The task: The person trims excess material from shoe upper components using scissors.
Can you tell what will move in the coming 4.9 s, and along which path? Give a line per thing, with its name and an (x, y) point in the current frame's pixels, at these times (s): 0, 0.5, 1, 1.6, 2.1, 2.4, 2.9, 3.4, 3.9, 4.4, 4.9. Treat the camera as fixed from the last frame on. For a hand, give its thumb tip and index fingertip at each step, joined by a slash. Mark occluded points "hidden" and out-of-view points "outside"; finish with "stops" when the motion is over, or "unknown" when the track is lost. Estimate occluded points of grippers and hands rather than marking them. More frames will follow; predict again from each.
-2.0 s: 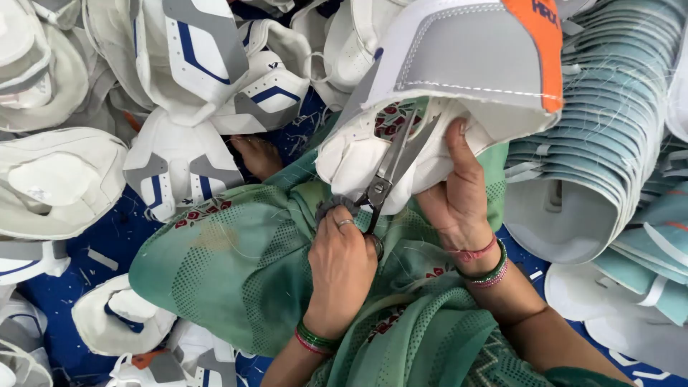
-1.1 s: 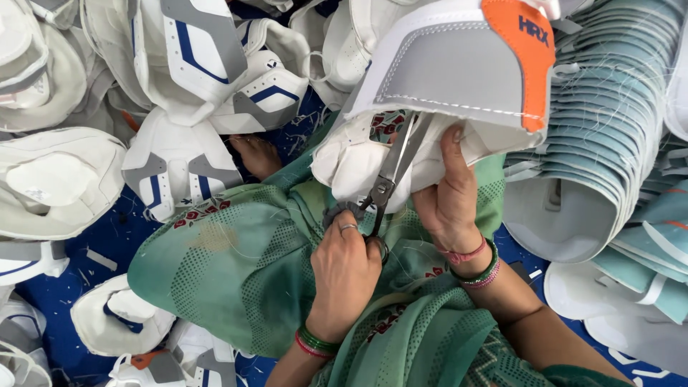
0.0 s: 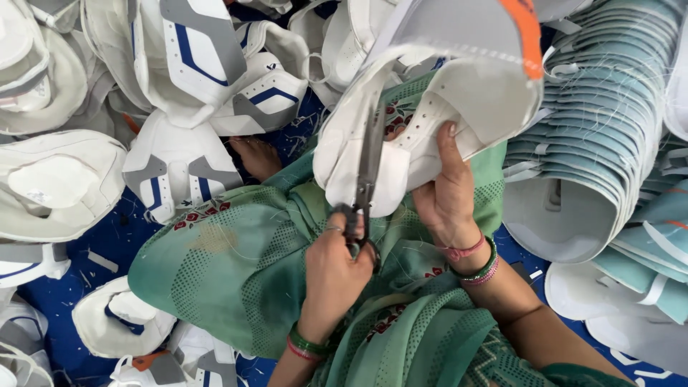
large metal scissors: (363, 191) (354, 203) (358, 203) (234, 149) (220, 163) (221, 164) (182, 163) (233, 134) (250, 133) (253, 129) (329, 138)
white and grey shoe upper: (430, 97) (436, 105) (438, 106) (362, 145) (345, 130) (349, 137) (316, 122) (352, 107) (395, 106) (363, 128) (438, 114)
left hand: (367, 239)/(355, 229) (326, 247)/(313, 223) (321, 245)/(317, 231) (295, 193)/(295, 163) (290, 206)/(280, 170) (294, 204)/(285, 169) (287, 195)/(263, 173) (291, 178)/(238, 143) (306, 173)/(303, 161) (313, 193)/(306, 169) (370, 166)/(359, 150)
right hand: (449, 125)/(423, 113) (448, 120)/(421, 110) (452, 124)/(426, 114) (402, 132)/(411, 65) (430, 145)/(425, 97) (428, 148)/(429, 102) (404, 139)/(418, 85) (455, 142)/(412, 122) (485, 94)/(461, 75) (453, 102)/(439, 97) (424, 199)/(421, 188)

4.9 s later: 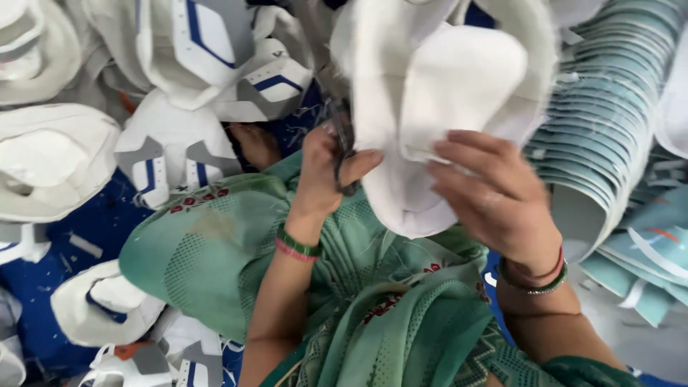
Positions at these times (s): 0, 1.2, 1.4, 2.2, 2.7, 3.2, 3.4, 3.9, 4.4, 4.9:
large metal scissors: (340, 124) (354, 147) (346, 154) (298, 80) (348, 183) (348, 181) (310, 190) (194, 175) outside (10, 241)
white and grey shoe upper: (451, 102) (471, 88) (473, 93) (441, 89) (456, 54) (447, 50) (460, 43) (293, 109) hidden hidden
white and grey shoe upper: (175, 151) (175, 151) (175, 151) (175, 151) (175, 151) (175, 151) (175, 151) (175, 151) (175, 151) (155, 152)
left hand: (379, 154)/(368, 137) (313, 176)/(313, 148) (345, 190)/(336, 174) (368, 145)/(346, 129) (305, 210)/(297, 178) (296, 212)/(295, 186) (302, 213)/(299, 195) (239, 187)/(227, 186) (28, 266)/(0, 282) (86, 204)/(81, 202)
right hand: (435, 183)/(434, 169) (518, 114)/(521, 104) (491, 143)/(469, 131) (527, 105)/(469, 90) (513, 87)/(478, 62) (502, 87)/(474, 61) (509, 86)/(477, 58) (435, 133)/(392, 117) (243, 160)/(238, 151) (165, 192)/(158, 168)

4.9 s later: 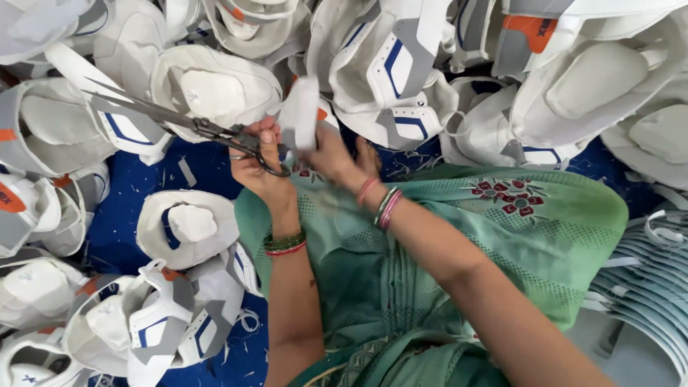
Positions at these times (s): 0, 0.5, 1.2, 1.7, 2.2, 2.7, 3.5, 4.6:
large metal scissors: (204, 128) (382, 189) (537, 165) (492, 160) (486, 120) (543, 298) (529, 289) (545, 299)
white and grey shoe upper: (301, 116) (616, 46) outside outside (595, 208) (607, 215) (612, 214) (612, 226)
left hand: (266, 131)/(260, 127) (404, 242)/(409, 220) (541, 249)/(554, 229) (531, 224)/(528, 198) (516, 182)/(504, 146) (501, 339)/(510, 340) (503, 344)/(512, 334) (514, 348)/(520, 342)
right hand: (296, 151)/(300, 130) (623, 70)/(643, 10) outside outside (625, 304)/(624, 294) (637, 271)/(647, 267) outside outside

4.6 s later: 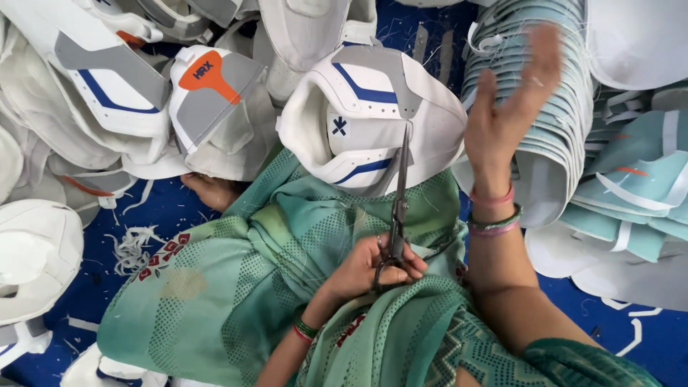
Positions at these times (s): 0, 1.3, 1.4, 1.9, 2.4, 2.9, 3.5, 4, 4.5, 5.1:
large metal scissors: (399, 207) (402, 163) (382, 176) (253, 201) (303, 129) (337, 220) (359, 205) (368, 214) (305, 183) (180, 106)
white and grey shoe upper: (371, 120) (371, 120) (371, 120) (441, 76) (406, 90) (401, 89) (387, 87) (405, 91) (400, 88) (336, 91)
left hand: (402, 271)/(408, 257) (412, 230)/(419, 220) (405, 241)/(408, 225) (331, 215)/(306, 194) (345, 153)/(329, 148) (352, 236)/(346, 226) (373, 254)/(377, 255) (361, 268)/(372, 266) (338, 218)/(333, 208) (271, 113)/(256, 116)
right hand: (490, 64)/(529, 32) (506, 60)/(546, 42) (509, 65)/(598, 37) (439, 109)/(439, 96) (541, 83)/(562, 70) (386, 106)/(381, 104) (397, 139)/(391, 130) (403, 116)/(404, 114) (381, 143)/(382, 141) (408, 205)/(392, 178)

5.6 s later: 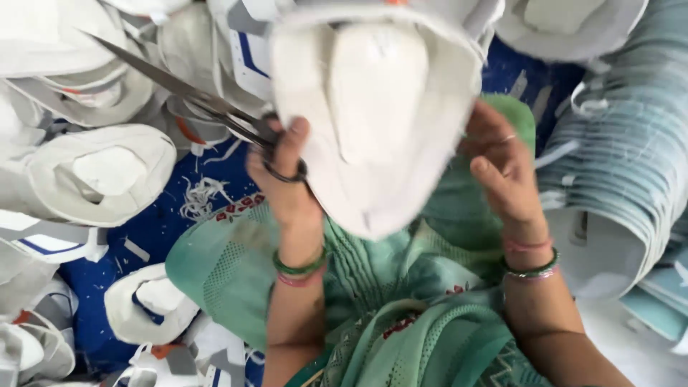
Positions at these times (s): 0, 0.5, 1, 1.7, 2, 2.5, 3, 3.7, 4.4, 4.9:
large metal scissors: (210, 105) (276, 135) (378, 225) (349, 219) (370, 220) (365, 209) (362, 207) (357, 208) (317, 180) (304, 177)
white and grey shoe upper: (374, 113) (426, 118) (505, 98) (515, 97) (520, 99) (592, 90) (581, 91) (556, 80) (478, 112) (482, 146)
left hand: (298, 130)/(280, 137) (349, 155)/(329, 157) (367, 257)/(363, 209) (333, 249)/(343, 211) (339, 248)/(354, 213) (312, 231)/(311, 208) (312, 228)/(311, 212) (323, 221)/(322, 205) (343, 223)/(344, 208) (340, 232)/(333, 204)
right hand: (474, 162)/(469, 104) (513, 112)/(432, 108) (602, 112)/(512, 136) (626, 107)/(522, 103) (629, 109)/(522, 116) (598, 168)/(578, 99) (576, 177)/(569, 104) (636, 125)/(561, 87) (601, 111)/(495, 99) (586, 131)/(498, 86)

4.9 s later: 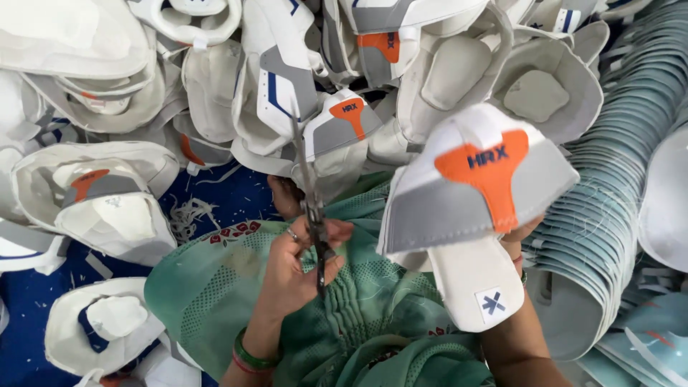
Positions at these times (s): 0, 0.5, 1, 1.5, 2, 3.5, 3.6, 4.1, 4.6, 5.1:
large metal scissors: (313, 206) (256, 156) (265, 186) (252, 163) (289, 147) (261, 196) (253, 175) (251, 197) (224, 206) outside
white and grey shoe upper: (473, 199) (357, 212) (361, 194) (361, 188) (384, 199) (351, 198) (361, 196) (364, 187) (323, 196) hidden
left hand: (338, 262)/(335, 235) (325, 206)/(293, 160) (359, 216)/(342, 193) (339, 209)/(318, 170) (348, 204)/(301, 156) (306, 255)/(295, 217) (313, 236)/(304, 212) (298, 242)/(278, 219) (272, 224)/(256, 212) outside/(36, 332)
right hand: (553, 198)/(489, 154) (457, 269)/(432, 220) (437, 201)/(436, 205) (451, 203)/(448, 207) (447, 226)/(444, 229) (381, 291)/(382, 286) (373, 306)/(374, 301) (414, 196)/(420, 153) (390, 217)/(390, 168) (351, 145)/(333, 155)

